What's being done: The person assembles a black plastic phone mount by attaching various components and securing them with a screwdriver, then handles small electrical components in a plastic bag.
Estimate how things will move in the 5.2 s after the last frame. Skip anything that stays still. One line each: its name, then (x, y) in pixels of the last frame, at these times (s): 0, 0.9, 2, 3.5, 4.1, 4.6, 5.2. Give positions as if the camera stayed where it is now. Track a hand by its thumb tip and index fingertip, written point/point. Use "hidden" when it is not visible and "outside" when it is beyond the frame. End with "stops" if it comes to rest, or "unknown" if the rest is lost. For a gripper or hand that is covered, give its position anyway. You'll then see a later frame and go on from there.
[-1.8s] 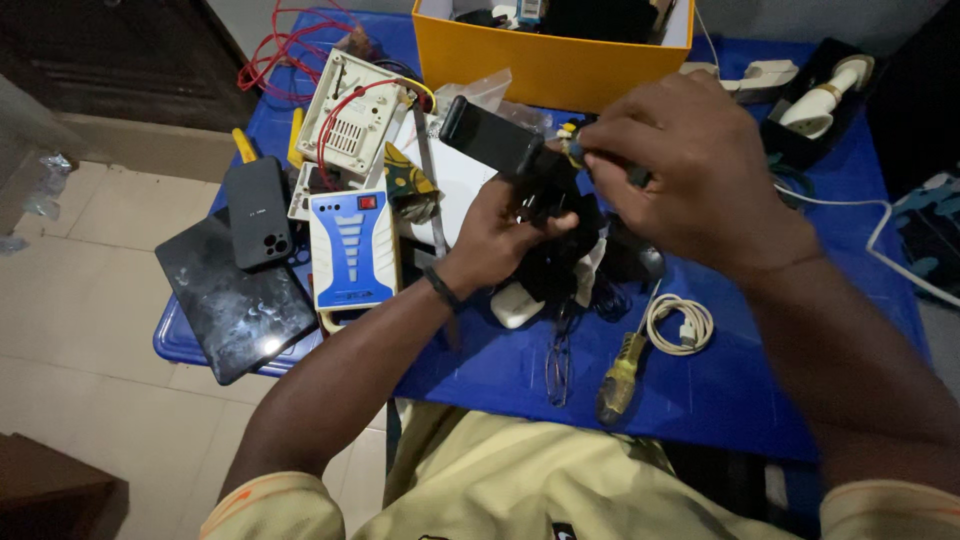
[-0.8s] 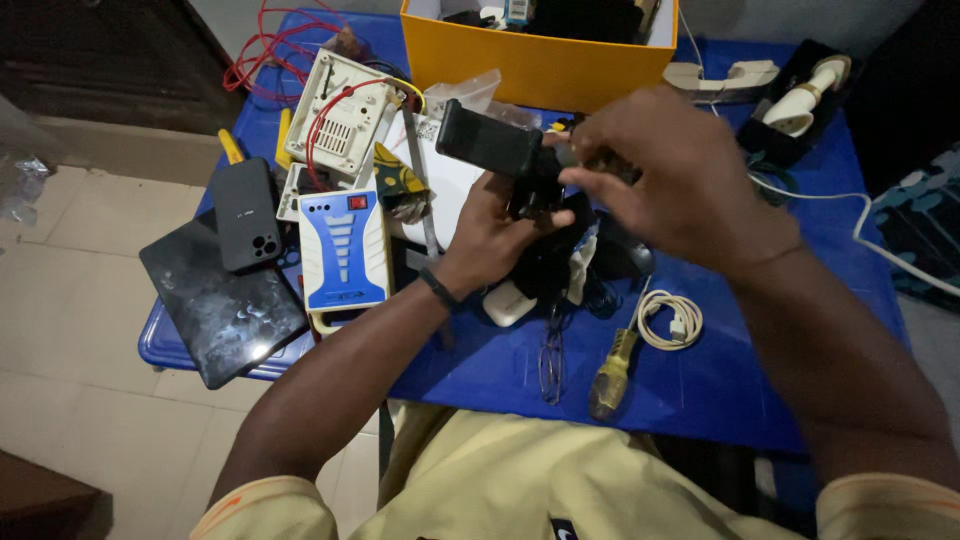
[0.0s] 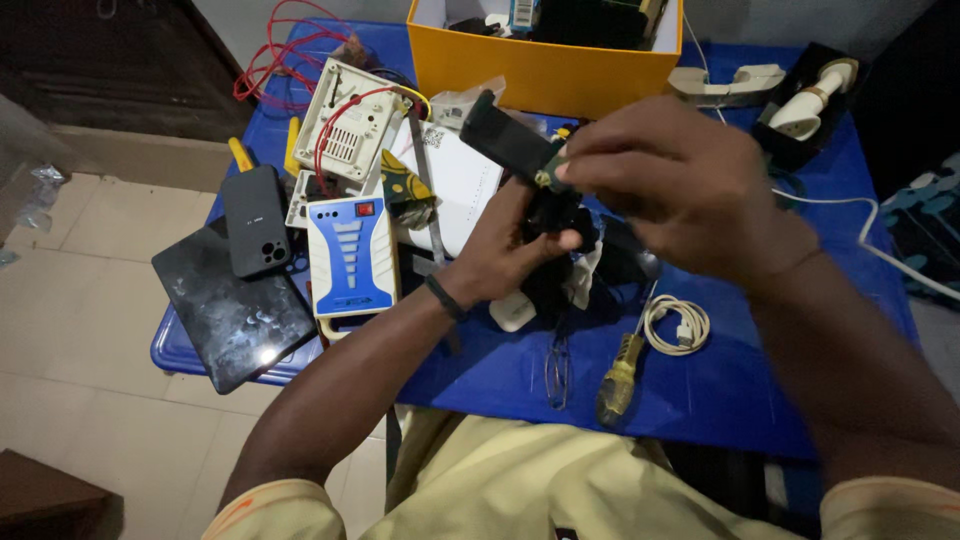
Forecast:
black phone mount with strap: (533, 172) (513, 160) (514, 170) (515, 175) (526, 165) (540, 151) (531, 147)
green and yellow patterned cloth: (561, 170) (582, 154) (553, 181) hidden hidden (574, 154) (590, 161)
left hand: (573, 239)/(564, 165) (524, 221)/(531, 134) (568, 222)/(537, 138) (542, 184)/(542, 185) (516, 159)/(532, 160) (501, 156)/(525, 146) (507, 157)/(517, 131)
right hand: (586, 200)/(578, 173) (575, 170)/(569, 138) (575, 206)/(556, 180) (574, 177)/(566, 154) (582, 195)/(570, 163) (577, 175)/(571, 145) (574, 172)/(571, 140)

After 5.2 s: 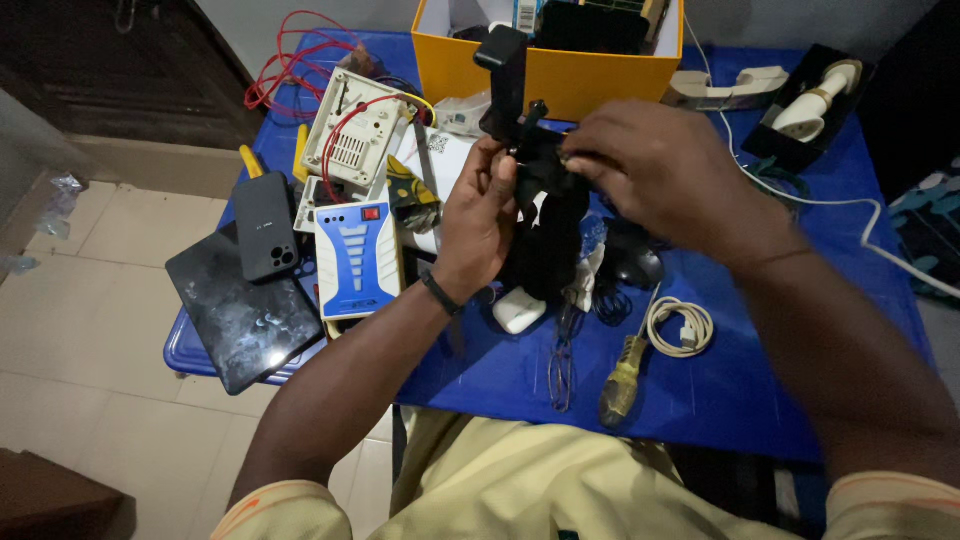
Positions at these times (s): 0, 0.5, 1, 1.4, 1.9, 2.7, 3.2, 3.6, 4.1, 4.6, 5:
black phone mount with strap: (530, 150) (526, 149) (530, 149) (583, 148) (605, 131) (578, 126) (610, 111) (614, 94) (609, 104) (571, 137) (548, 138)
left hand: (507, 160)/(517, 135) (501, 163)/(509, 133) (519, 185)/(523, 151) (577, 240)/(576, 167) (577, 254)/(587, 213) (522, 176)/(565, 217) (536, 197)/(566, 163) (542, 187)/(525, 150) (543, 193)/(527, 146) (525, 172)/(539, 153) (504, 157)/(519, 123)
right hand: (572, 174)/(569, 144) (572, 189)/(558, 117) (589, 168)/(566, 141) (630, 122)/(621, 101) (668, 75)/(666, 64) (646, 77)/(651, 66) (704, 28)/(704, 31) (711, 26)/(713, 14) (673, 53)/(684, 58) (622, 138)/(602, 109) (597, 167)/(568, 140)

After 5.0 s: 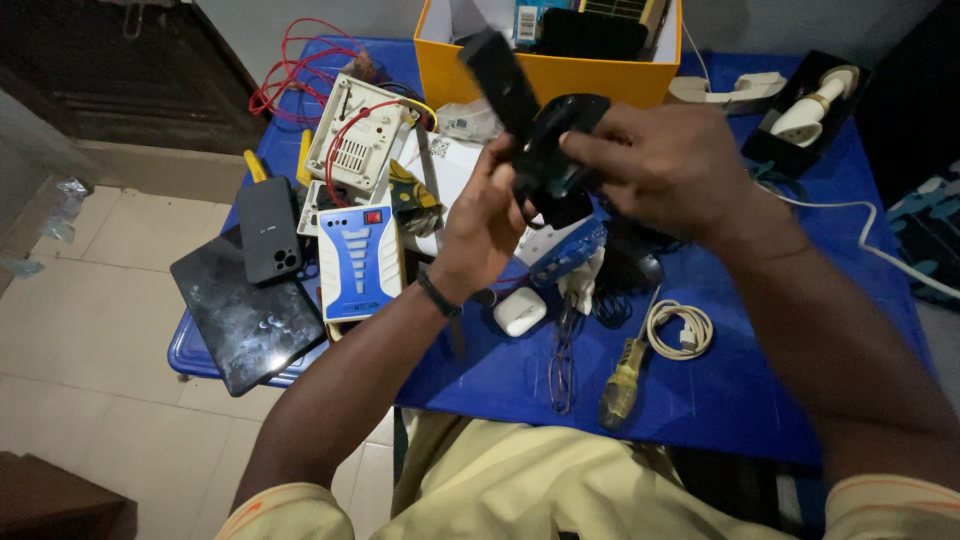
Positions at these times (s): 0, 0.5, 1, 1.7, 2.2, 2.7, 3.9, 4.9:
black phone mount with strap: (547, 143) (531, 170) (529, 183) (516, 177) (523, 172) (515, 171) (505, 175) (478, 159)
green and yellow patterned cloth: hidden hidden (595, 132) (605, 244) (598, 204) (590, 153) hidden hidden
left hand: (504, 161)/(518, 128) (535, 190)/(520, 145) (532, 195)/(523, 151) (509, 173)/(513, 133) (507, 172)/(513, 135) (511, 170)/(507, 141) (516, 169)/(498, 124) (469, 154)/(502, 137)
right hand: (595, 170)/(567, 144) (597, 171)/(564, 112) (594, 144)/(582, 113) (582, 237)/(576, 224) (562, 193)/(555, 179) (566, 156)/(562, 69) (575, 164)/(562, 157) (576, 184)/(551, 169)

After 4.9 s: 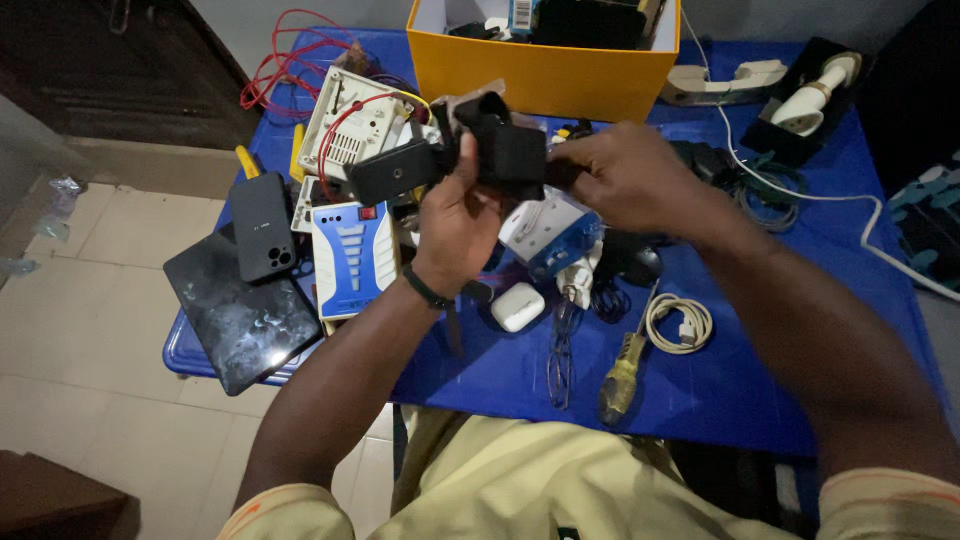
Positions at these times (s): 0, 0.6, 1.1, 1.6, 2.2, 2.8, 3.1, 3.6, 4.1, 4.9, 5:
black phone mount with strap: (473, 154) (516, 171) (547, 170) (504, 150) (572, 168) (695, 110) (746, 61) (825, 11) outside outside outside
left hand: (463, 149)/(496, 131) (525, 179)/(519, 157) (543, 185)/(528, 148) (501, 150)/(471, 119) (547, 192)/(552, 159) (643, 161)/(657, 110) (683, 131)/(681, 80) (766, 71)/(754, 41) (846, 3)/outside (846, 15)/(812, 34) (838, 28)/(809, 44)
right hand: (572, 179)/(547, 164) (585, 189)/(586, 180) (558, 128)/(551, 121) (566, 190)/(553, 140) (596, 262)/(589, 176) (686, 221)/(699, 154) (733, 268)/(713, 242) (856, 138)/(849, 148) (850, 26)/(857, 6) (858, 35)/(872, 20) (870, 33)/(876, 29)

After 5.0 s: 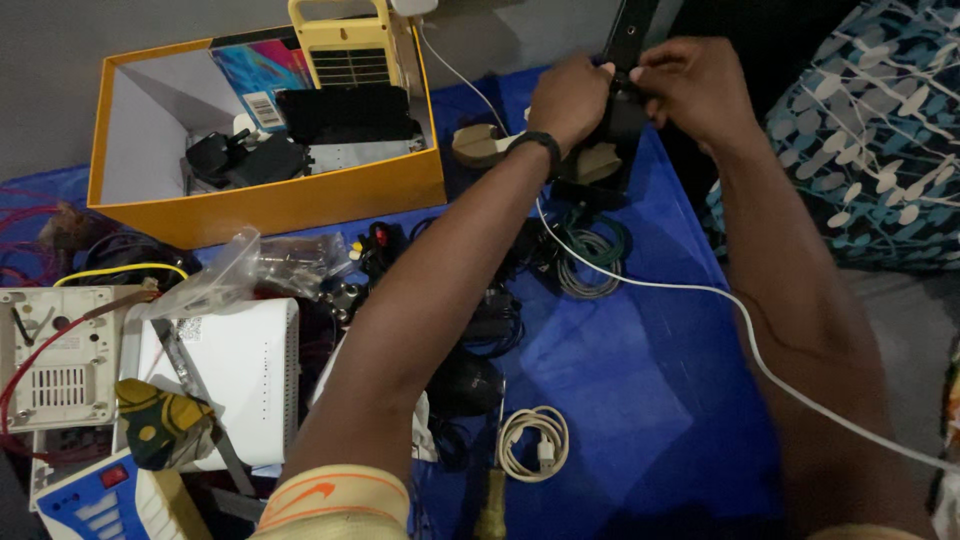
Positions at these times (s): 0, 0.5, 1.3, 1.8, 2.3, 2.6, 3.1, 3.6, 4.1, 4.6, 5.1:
black phone mount with strap: (626, 87) (636, 76) (632, 90) (623, 95) (604, 107) (572, 173) stops
green and yellow patterned cloth: (389, 334) (389, 334) (389, 334) (389, 334) (389, 334) (389, 334) (389, 334) (389, 334) (389, 334) (382, 327) (329, 341)
left hand: (610, 66)/(592, 80) (617, 67)/(602, 62) (617, 46)/(612, 53) (575, 25)/(593, 27) (590, 47)/(588, 50) (553, 152)/(542, 110) (429, 281)/(425, 255) (355, 359)/(353, 332) (357, 360)/(347, 333) (359, 344)/(345, 303) (326, 351)/(312, 316)
right hand: (636, 75)/(642, 66) (654, 76)/(653, 81) (654, 64)/(656, 56) (645, 89)/(648, 88) (673, 108)/(665, 94) (666, 246)/(676, 258) (543, 397)/(544, 369) (480, 421)/(476, 378) (420, 347)/(415, 312) (393, 336)/(408, 316) (348, 371)/(357, 331)

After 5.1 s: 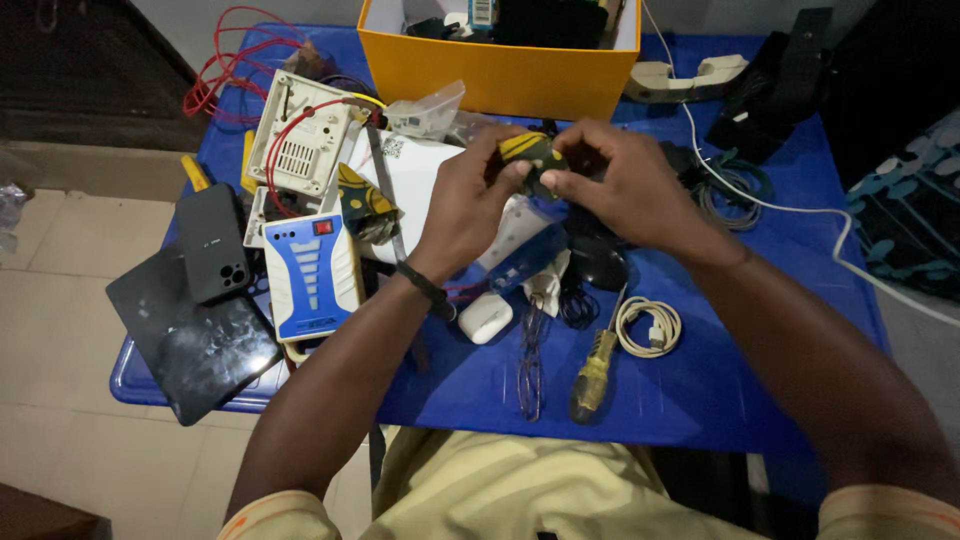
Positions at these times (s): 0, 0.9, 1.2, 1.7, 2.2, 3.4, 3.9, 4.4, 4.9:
green and yellow patterned cloth: (533, 158) (522, 193) (513, 190) (512, 186) (493, 166) (514, 178) (517, 174) (533, 197) hidden
left hand: (527, 166)/(522, 135) (502, 178)/(504, 151) (495, 175)/(480, 146) (519, 210)/(512, 161) (502, 199)/(485, 138) (518, 186)/(511, 202) (504, 195)/(504, 195) (513, 231)/(494, 199) (517, 239)/(497, 184)
right hand: (547, 183)/(557, 157) (528, 225)/(550, 203) (525, 206)/(542, 142) (541, 185)/(542, 168) (559, 327)/(547, 321) (531, 223)/(507, 166) (550, 197)/(530, 161) (554, 203)/(545, 188) (557, 222)/(567, 217)

